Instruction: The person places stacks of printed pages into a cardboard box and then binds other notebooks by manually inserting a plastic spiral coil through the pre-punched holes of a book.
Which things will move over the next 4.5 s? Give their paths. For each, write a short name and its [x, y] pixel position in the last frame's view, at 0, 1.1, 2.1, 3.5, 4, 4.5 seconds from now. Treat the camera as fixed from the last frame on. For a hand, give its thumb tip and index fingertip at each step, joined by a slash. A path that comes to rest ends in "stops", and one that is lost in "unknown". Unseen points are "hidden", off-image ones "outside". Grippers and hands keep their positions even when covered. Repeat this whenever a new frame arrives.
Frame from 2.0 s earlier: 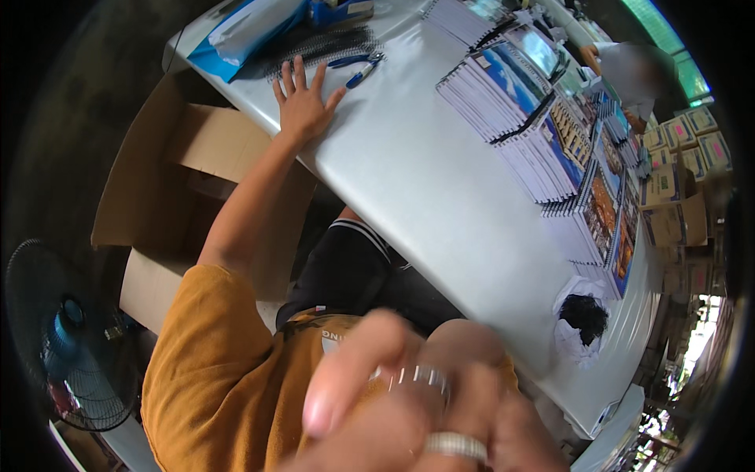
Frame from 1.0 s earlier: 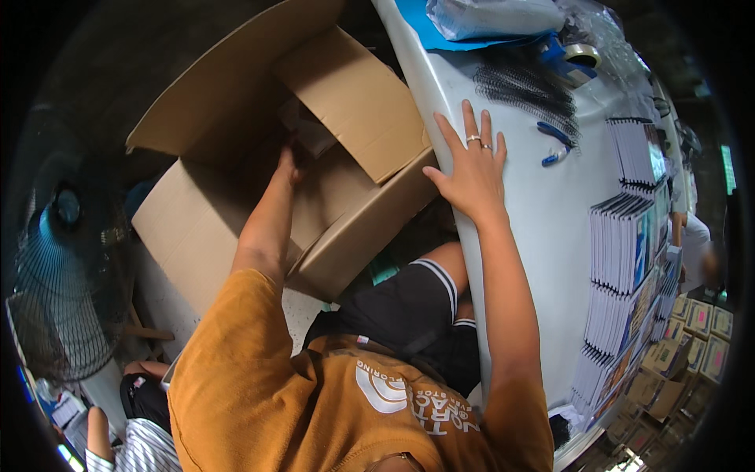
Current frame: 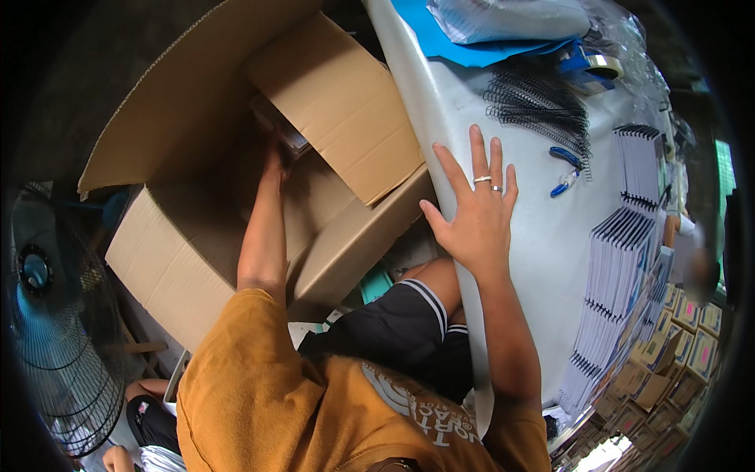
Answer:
stack of unbound notebooks with arch covers: [280, 125] [278, 170] [297, 170] [234, 268] [541, 325] [561, 315]
stack of unbound notebooks with arch covers: hidden hidden hidden [339, 240] [339, 240] [290, 182]
left hand: [267, 125]/[282, 121] [264, 193]/[273, 190] [285, 176]/[287, 187] [172, 340]/[194, 264] [310, 132]/[293, 120] [293, 176]/[307, 179]
right hand: [434, 204]/[441, 147] [431, 190]/[440, 141] [429, 181]/[440, 139] [508, 255]/[447, 194] [549, 361]/[544, 341] [567, 353]/[563, 336]

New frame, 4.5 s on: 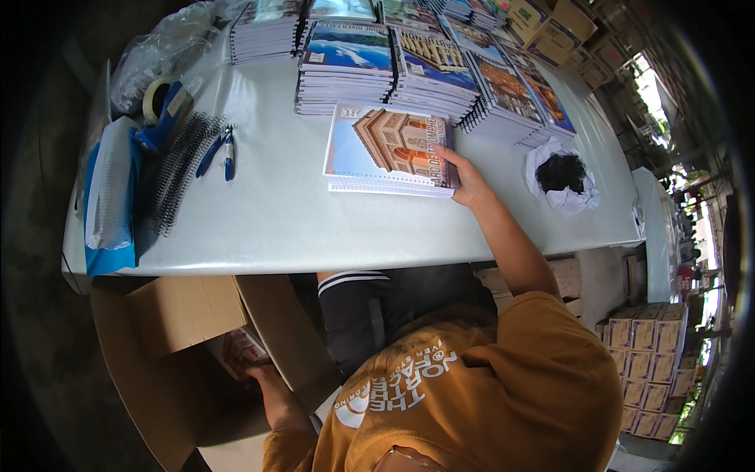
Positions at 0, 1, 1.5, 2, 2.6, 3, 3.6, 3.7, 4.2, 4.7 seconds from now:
stack of unbound notebooks with arch covers: [389, 150] [396, 146] [397, 147] [400, 143] [398, 142] [398, 146] [388, 147] [384, 147] [403, 143] [388, 186]
stack of unbound notebooks with arch covers: [239, 352] [212, 364] [247, 355] [247, 353] [245, 352] [241, 352] [218, 378] [206, 392] [349, 192] [389, 127]
left hand: [238, 347]/[247, 336] [210, 370]/[213, 359] [254, 362]/[264, 352] [253, 360]/[255, 349] [251, 357]/[253, 348] [247, 363]/[244, 354] [210, 399]/[206, 384] [211, 431]/[198, 409] [249, 241]/[242, 216] [350, 97]/[345, 112]
right hand: [436, 146]/[421, 147] [446, 133]/[433, 133] [450, 129]/[434, 131] [457, 125]/[438, 127] [455, 124]/[437, 126] [452, 127]/[433, 129] [428, 137]/[414, 138] [422, 138]/[407, 139] [431, 138]/[419, 133] [430, 161]/[438, 141]

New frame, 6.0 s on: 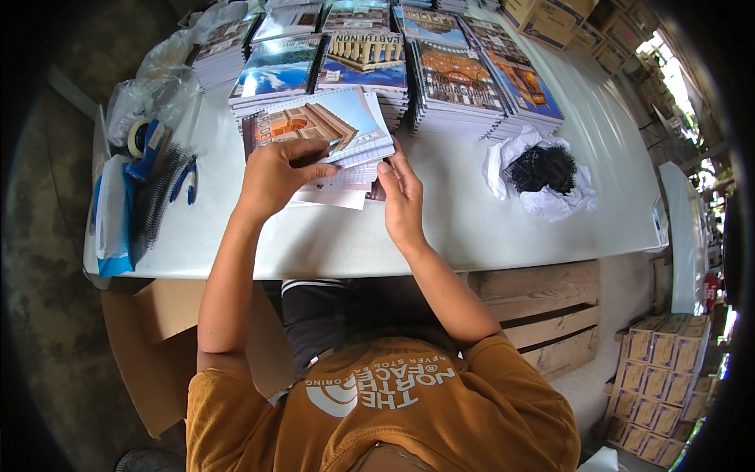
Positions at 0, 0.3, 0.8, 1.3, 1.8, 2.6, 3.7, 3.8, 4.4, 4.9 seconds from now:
stack of unbound notebooks with arch covers: [316, 139] [321, 152] [304, 154] stops
notebook with arch cover: [316, 127] [319, 127] [322, 123] [323, 202] [353, 205] [364, 227] [349, 240] [345, 240] [342, 219] [342, 215]
blue-handled pliers: [186, 178] [186, 178] [186, 178] [186, 178] [188, 171] [303, 136] stops
black spiral binding coil: hidden hidden hidden hidden hidden hidden [289, 248] [280, 247] [217, 234] [236, 230]
left hand: [331, 171]/[321, 146] [324, 160]/[314, 142] [306, 135]/[299, 124] [260, 245]/[234, 212] [198, 181]/[181, 173] [220, 136]/[210, 120] [288, 254]/[285, 227] [278, 245]/[280, 225] [227, 219]/[239, 219] [248, 209]/[254, 218]
right hand: [380, 165]/[389, 138] [386, 168]/[398, 142] [357, 160]/[357, 120] [382, 214]/[403, 170] [389, 206]/[395, 130] [404, 228]/[390, 213] [390, 245]/[382, 230] [385, 243]/[376, 230] [382, 218]/[375, 201] [383, 219]/[376, 200]

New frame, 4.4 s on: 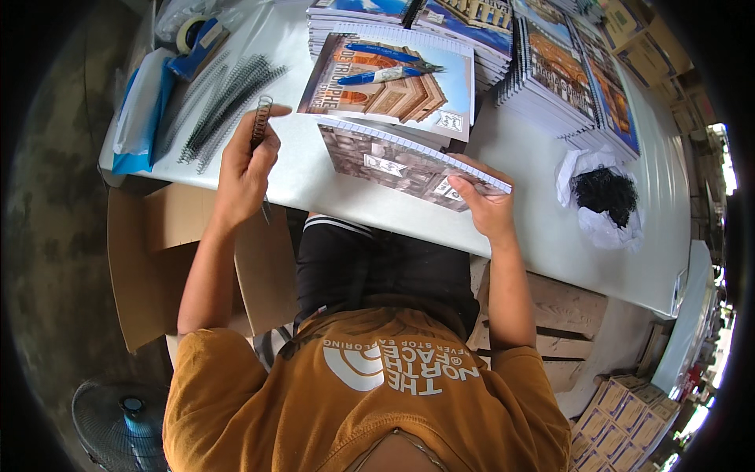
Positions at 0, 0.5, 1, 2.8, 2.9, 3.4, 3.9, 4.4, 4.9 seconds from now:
notebook with arch cover: [407, 166] [408, 161] [405, 169] [386, 192] [381, 193] [373, 183] [368, 195] [339, 210] [361, 199]
black spiral binding coil: [258, 144] [282, 145] [271, 159] [267, 157] [259, 156] [255, 151] [255, 157] [225, 174] [232, 145]
left hand: [276, 129]/[289, 134] [305, 124]/[307, 137] [301, 116]/[306, 130] [293, 164]/[304, 126] [297, 151]/[292, 101] [285, 160]/[285, 138] [318, 188]/[300, 126] [322, 219]/[242, 149] [338, 247]/[271, 180]
right hand: [451, 180]/[448, 159] [451, 181]/[450, 158] [449, 186]/[444, 164] [427, 203]/[414, 184] [423, 206]/[410, 188] [413, 203]/[403, 179] [413, 207]/[400, 185] [394, 215]/[383, 195] [404, 206]/[388, 190]

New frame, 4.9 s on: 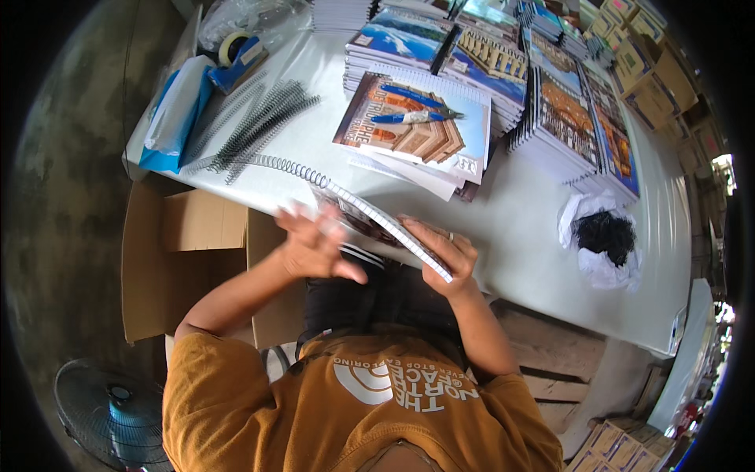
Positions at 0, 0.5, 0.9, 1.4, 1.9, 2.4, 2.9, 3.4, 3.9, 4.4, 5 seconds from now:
notebook with arch cover: [382, 228] [396, 239] [378, 245] [388, 238] [380, 238] [367, 218] [487, 287] [496, 276] [500, 257] [532, 227] [530, 225]
black spiral binding coil: [271, 162] [307, 175] [311, 197] [345, 199] [342, 188] [398, 211] [565, 265] [539, 270] [538, 235] [566, 209] [563, 210]
white wrapper of black coil clippings: [603, 237] [603, 237] [603, 237] [603, 237] [603, 237] [603, 237] [603, 237] [603, 237] [603, 237] [625, 245] [625, 244]
left hand: [355, 270]/[305, 199] [363, 278]/[333, 202] [372, 282]/[355, 233] [380, 299]/[374, 239] [382, 280]/[356, 206] [419, 294]/[418, 212] [444, 323]/[466, 276] [498, 241]/[505, 233] [501, 280]/[522, 241] [527, 236]/[551, 213] [436, 150]/[451, 124]
right hand: [419, 238]/[407, 221] [412, 253]/[408, 230] [403, 253]/[400, 231] [408, 246]/[401, 224] [390, 249]/[390, 220] [386, 251]/[389, 214] [467, 345]/[484, 272] [505, 258]/[518, 252] [543, 220]/[545, 206] [589, 219]/[589, 211] [519, 207]/[520, 185]

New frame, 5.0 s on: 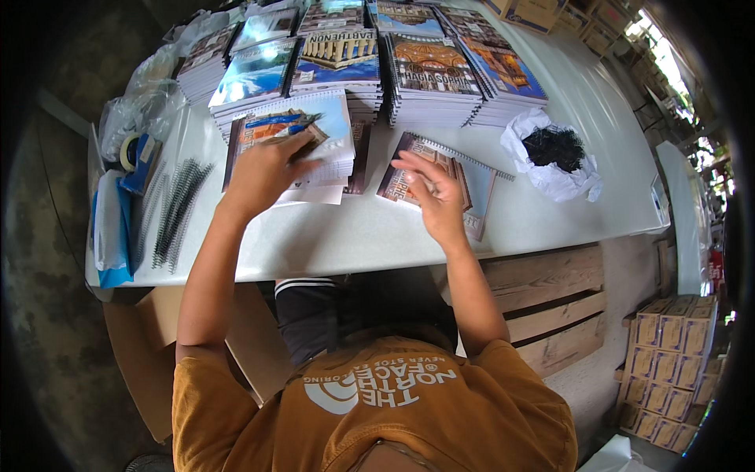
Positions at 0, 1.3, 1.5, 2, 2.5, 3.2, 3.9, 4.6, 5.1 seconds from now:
notebook with arch cover: [291, 135] [295, 133] [295, 131] [260, 101] [321, 233] [329, 231] [332, 220] [324, 211] [317, 214]
blue-handled pliers: [284, 124] [284, 124] [284, 124] [284, 124] [284, 124] [423, 137] [311, 136] stops
left hand: [309, 165]/[312, 136] [320, 143]/[326, 90] [318, 145]/[311, 99] [170, 137]/[181, 109] [273, 251]/[268, 235] [289, 241]/[284, 235] [290, 243]/[286, 237] [187, 203]/[178, 203] [154, 191]/[153, 180]
right hand: [407, 175]/[401, 155] [333, 128]/[339, 115] [356, 108]/[338, 104] [355, 145]/[351, 112] [364, 228]/[369, 215] [427, 151]/[424, 127] [379, 179]/[343, 153] [364, 217]/[359, 200] [354, 220]/[345, 199]

